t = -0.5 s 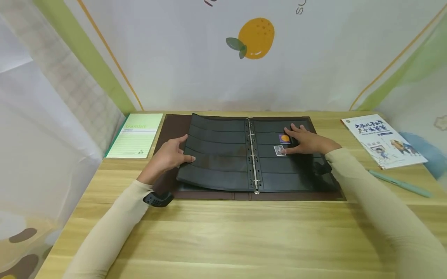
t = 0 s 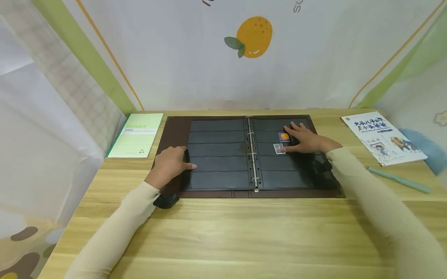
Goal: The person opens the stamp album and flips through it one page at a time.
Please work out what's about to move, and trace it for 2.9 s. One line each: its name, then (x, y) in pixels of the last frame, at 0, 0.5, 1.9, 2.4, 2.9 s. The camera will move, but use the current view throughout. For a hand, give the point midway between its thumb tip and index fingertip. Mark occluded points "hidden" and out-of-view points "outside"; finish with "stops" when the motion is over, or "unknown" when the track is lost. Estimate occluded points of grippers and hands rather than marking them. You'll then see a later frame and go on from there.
black album page with two stamps: (290, 153) (290, 153) (287, 150) (290, 148) (294, 143)
left hand: (190, 159) (231, 167) unknown
right hand: (284, 139) (285, 135) (305, 121) (309, 110) (310, 93)

